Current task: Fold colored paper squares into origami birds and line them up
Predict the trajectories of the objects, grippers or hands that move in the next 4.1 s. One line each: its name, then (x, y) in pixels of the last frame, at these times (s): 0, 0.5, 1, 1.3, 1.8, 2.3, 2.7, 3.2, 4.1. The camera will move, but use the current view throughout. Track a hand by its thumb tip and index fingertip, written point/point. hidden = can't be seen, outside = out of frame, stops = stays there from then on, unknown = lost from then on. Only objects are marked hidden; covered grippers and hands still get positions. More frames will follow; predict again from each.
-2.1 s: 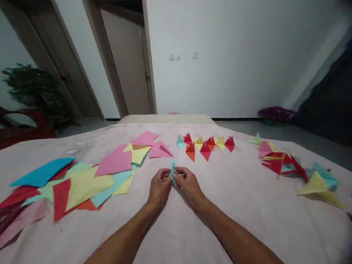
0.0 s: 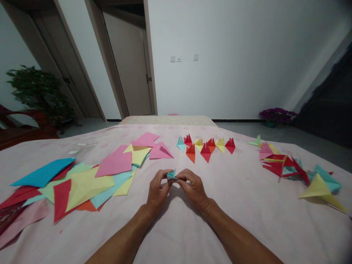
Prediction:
light blue origami bird: (172, 175) (170, 173) (171, 181) (172, 183) (172, 186) (175, 177) (178, 181) (176, 177) (174, 183)
left hand: (173, 180)/(172, 173) (173, 177)/(170, 168) (172, 175)/(170, 171) (172, 173)/(171, 177) (171, 172)/(170, 181) (178, 179)/(175, 183) (182, 182)/(178, 186) (172, 173)/(170, 176) (170, 179)/(173, 179)
right hand: (176, 179)/(176, 180) (176, 178)/(173, 178) (174, 178)/(175, 183) (174, 179)/(176, 186) (173, 178)/(175, 184) (179, 173)/(180, 178) (180, 172)/(182, 179) (182, 173)/(182, 169) (180, 182)/(173, 179)

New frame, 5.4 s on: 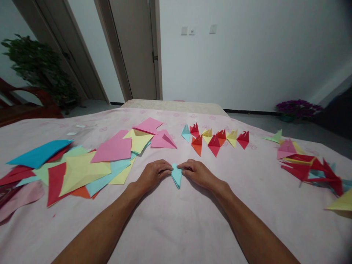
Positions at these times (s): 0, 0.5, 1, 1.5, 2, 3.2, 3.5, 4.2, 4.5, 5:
left hand: (172, 172)/(176, 171) (173, 175)/(175, 171) (172, 173)/(175, 170) (173, 172)/(174, 171) (172, 167)/(171, 170) (174, 173)/(178, 165) (176, 178)/(180, 168) (176, 179)/(178, 165) (174, 181)/(172, 166) (177, 177)/(175, 173)
right hand: (183, 172)/(175, 168) (183, 174)/(176, 169) (184, 171)/(176, 168) (183, 168)/(180, 169) (184, 169)/(180, 168) (180, 172)/(180, 173) (181, 173)/(180, 174) (183, 175)/(181, 171) (185, 170)/(185, 173) (185, 169)/(182, 171)

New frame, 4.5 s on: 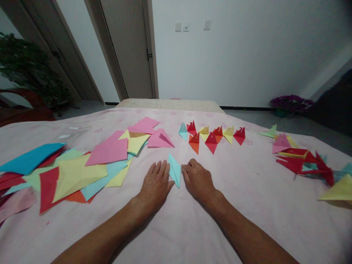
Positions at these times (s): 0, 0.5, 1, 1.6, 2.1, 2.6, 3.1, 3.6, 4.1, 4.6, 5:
light blue origami bird: (175, 171) (174, 168) (171, 164) (172, 173) (171, 172) (171, 172) (172, 172) (173, 171) (173, 170) stops
left hand: (172, 180)/(170, 166) (175, 177)/(172, 172) (170, 168)/(174, 164) (165, 170)/(172, 165) (165, 171)/(169, 168) (167, 165)/(165, 167) (168, 168)/(171, 163) (175, 176)/(174, 159) (179, 176)/(174, 155) (175, 172)/(166, 157) (169, 171)/(166, 167)
right hand: (183, 169)/(183, 171) (182, 168)/(180, 170) (184, 169)/(176, 159) (181, 173)/(173, 168) (177, 171)/(174, 168) (178, 166)/(180, 168) (176, 167)/(176, 167) (177, 166)/(173, 161) (178, 165)/(175, 155) (182, 160)/(179, 160) (180, 164)/(178, 164)

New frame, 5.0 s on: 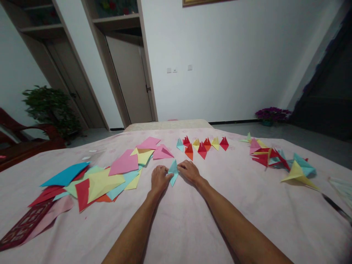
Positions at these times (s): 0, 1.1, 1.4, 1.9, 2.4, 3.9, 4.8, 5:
light blue origami bird: (174, 172) (172, 160) (171, 158) (171, 157) (170, 156) (177, 159) stops
left hand: (171, 174)/(169, 171) (171, 159)/(171, 160) (171, 158)/(171, 160) (171, 158)/(171, 160) (171, 158)/(169, 160) (175, 161)/(175, 160) stops
right hand: (178, 168)/(177, 168) (175, 160)/(175, 156) (176, 157)/(177, 158) (176, 157)/(177, 158) (176, 158)/(177, 159) (177, 154)/(177, 158) stops

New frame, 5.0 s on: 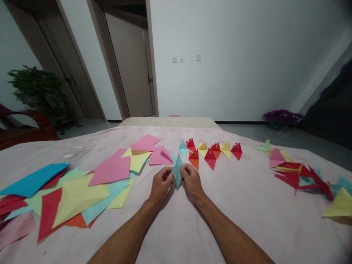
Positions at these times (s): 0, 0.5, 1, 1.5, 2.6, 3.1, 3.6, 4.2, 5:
light blue origami bird: (178, 172) (175, 173) (174, 173) (174, 174) (174, 178) (175, 180) (176, 181) (177, 181) (174, 179)
left hand: (175, 172)/(177, 172) (175, 172)/(172, 172) (173, 170)/(171, 171) (174, 171)/(171, 175) (176, 172)/(173, 174) (177, 174)/(174, 178) (178, 175)/(174, 180) (179, 176)/(174, 180) (171, 168)/(171, 166)
right hand: (180, 167)/(180, 171) (179, 169)/(177, 173) (176, 173)/(176, 173) (175, 174)/(175, 174) (178, 172)/(176, 175) (178, 171)/(178, 171) (179, 170)/(178, 171) (180, 168)/(179, 171) (177, 172)/(175, 172)

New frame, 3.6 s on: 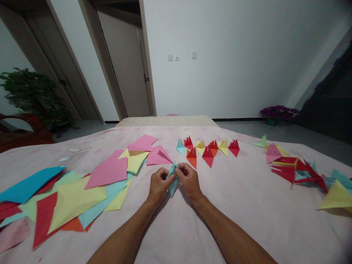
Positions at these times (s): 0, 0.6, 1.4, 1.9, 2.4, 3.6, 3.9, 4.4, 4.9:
light blue origami bird: (173, 180) (174, 180) (171, 178) (172, 178) (172, 179) (171, 180) (171, 179) (177, 171) (177, 173)
left hand: (175, 174)/(171, 179) (176, 175)/(172, 179) (168, 167)/(168, 166) (166, 170)/(166, 164) (165, 171)/(163, 171) (166, 170)/(160, 168) (169, 170)/(163, 167) (181, 175)/(179, 171) (178, 172)/(179, 174)
right hand: (176, 169)/(176, 170) (177, 167)/(176, 170) (174, 171)/(172, 171) (176, 170)/(173, 171) (176, 172)/(172, 172) (172, 172)/(170, 174) (172, 173)/(173, 177) (180, 166)/(179, 170) (179, 166)/(179, 169)

